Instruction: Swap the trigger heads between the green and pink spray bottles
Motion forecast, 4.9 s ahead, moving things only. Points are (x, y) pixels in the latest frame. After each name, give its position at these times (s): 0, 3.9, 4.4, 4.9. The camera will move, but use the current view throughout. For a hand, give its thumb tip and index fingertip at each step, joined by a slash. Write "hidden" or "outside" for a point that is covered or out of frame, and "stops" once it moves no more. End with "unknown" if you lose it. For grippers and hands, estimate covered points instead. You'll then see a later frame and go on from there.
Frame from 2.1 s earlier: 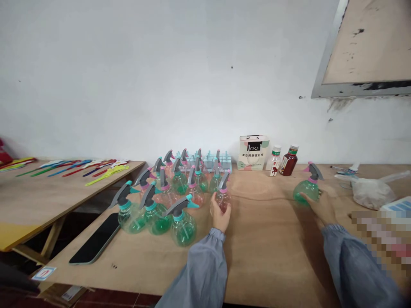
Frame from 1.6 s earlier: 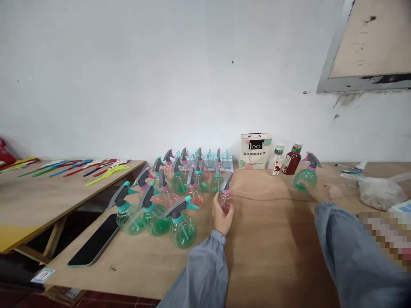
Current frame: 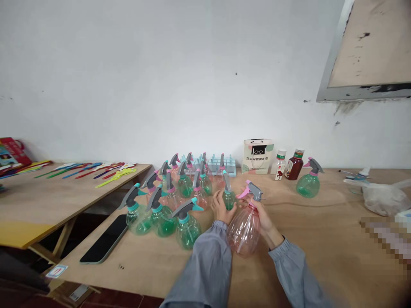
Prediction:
pink spray bottle with pink trigger: (245, 224) (329, 210) (329, 194) (329, 195)
left hand: (234, 202)/(223, 189) (232, 204)/(218, 189) (232, 204)/(218, 189) (241, 209)/(229, 191)
right hand: (248, 198)/(243, 196) (313, 212)/(341, 209) (313, 197)/(344, 198) (312, 201)/(333, 199)

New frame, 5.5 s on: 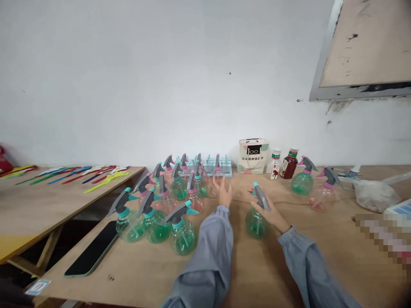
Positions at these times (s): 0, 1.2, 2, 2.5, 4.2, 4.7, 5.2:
green spray bottle with teal trigger: (257, 218) (248, 232) (246, 231) (243, 233) (352, 217) (349, 215) (345, 212)
pink spray bottle with pink trigger: (217, 176) (212, 201) (210, 201) (210, 202) (214, 205) (214, 203) (231, 205)
left hand: (228, 186)/(226, 177) (220, 206)/(220, 197) (221, 206)/(221, 196) (221, 206)/(221, 196) (221, 205)/(221, 195) (220, 205)/(220, 195) (235, 215)/(240, 203)
right hand: (252, 202)/(250, 189) (252, 197)/(244, 199) (253, 197)/(245, 198) (247, 202)/(240, 200) (338, 214)/(373, 212) unknown

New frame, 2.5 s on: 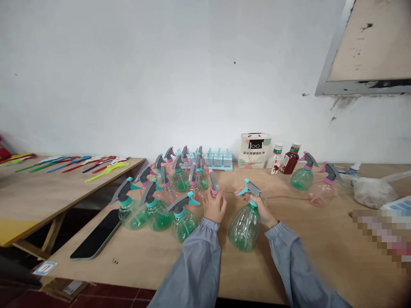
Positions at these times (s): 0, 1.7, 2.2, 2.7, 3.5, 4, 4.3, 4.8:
green spray bottle with teal trigger: (245, 222) (350, 211) (349, 209) (347, 206) stops
pink spray bottle with pink trigger: (214, 192) (216, 195) (216, 194) (233, 196) (255, 210) (254, 209) (254, 211) (252, 219)
green spray bottle with teal trigger: (184, 222) (184, 222) (184, 222) (184, 222) (184, 222) (210, 193) stops
left hand: (222, 198)/(222, 188) (222, 197)/(222, 188) (221, 197)/(222, 188) (236, 207)/(241, 195) (180, 209)/(158, 204) (219, 192)/(211, 191) stops
right hand: (249, 194)/(242, 192) (337, 208)/(371, 207) unknown

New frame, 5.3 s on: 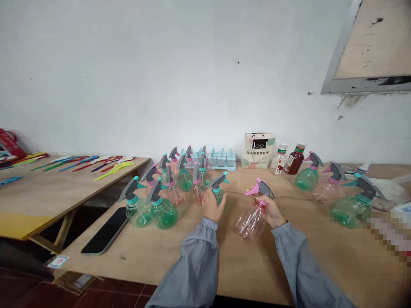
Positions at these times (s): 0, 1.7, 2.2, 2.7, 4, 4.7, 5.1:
pink spray bottle with pink trigger: (252, 217) hidden hidden (379, 234) stops
green spray bottle with teal trigger: (216, 192) (217, 193) (217, 194) (228, 198) (245, 220) (242, 221) (241, 221)
pink spray bottle with pink trigger: (197, 188) (197, 188) (197, 188) (197, 188) (215, 189) stops
left hand: (223, 194)/(214, 187) (223, 194)/(214, 186) (225, 195)/(215, 187) (232, 202)/(225, 193) (223, 197)/(209, 185) stops

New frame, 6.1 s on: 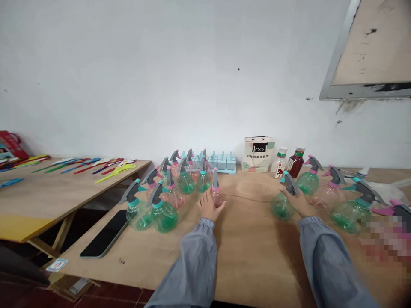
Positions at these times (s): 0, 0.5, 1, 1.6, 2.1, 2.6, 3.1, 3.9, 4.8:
green spray bottle with teal trigger: (284, 201) (285, 197) (289, 179) stops
pink spray bottle with pink trigger: (216, 193) (217, 193) (216, 193) (230, 201) (244, 210) (250, 215) (247, 208) (247, 205) (259, 201)
green spray bottle with teal trigger: (204, 180) (204, 180) (204, 180) (204, 180) (204, 180) (208, 180) (214, 194) stops
left hand: (223, 200)/(210, 187) (222, 201)/(211, 186) (222, 202)/(211, 188) (234, 211)/(224, 195) (213, 184)/(196, 175) (214, 185)/(206, 177) (219, 199)/(210, 187) stops
right hand: (280, 187)/(281, 180) (277, 205)/(294, 196) (284, 182)/(301, 184) (240, 197)/(245, 184) (238, 198)/(236, 186) (245, 193)/(239, 193) (245, 187)/(244, 189) (246, 186)/(244, 185) (261, 181)/(260, 182)

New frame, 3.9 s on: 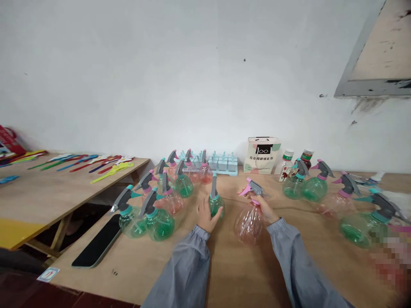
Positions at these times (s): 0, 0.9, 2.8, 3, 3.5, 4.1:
pink spray bottle with pink trigger: (249, 218) (263, 213) (314, 200) stops
green spray bottle with teal trigger: (215, 203) (215, 202) (222, 205) (238, 215) (242, 217) (250, 215)
pink spray bottle with pink trigger: (205, 171) (205, 171) (205, 171) (205, 171) (205, 171) (209, 179)
left hand: (219, 207)/(210, 193) (219, 207)/(210, 194) (225, 212)/(217, 196) (239, 228)/(233, 203) (214, 182)/(212, 174) (215, 187)/(215, 179)
right hand: (249, 195)/(247, 194) (265, 190)/(264, 190) (284, 210)/(292, 202) (237, 210)/(248, 189) (237, 203)/(239, 189) (252, 190)/(245, 186)

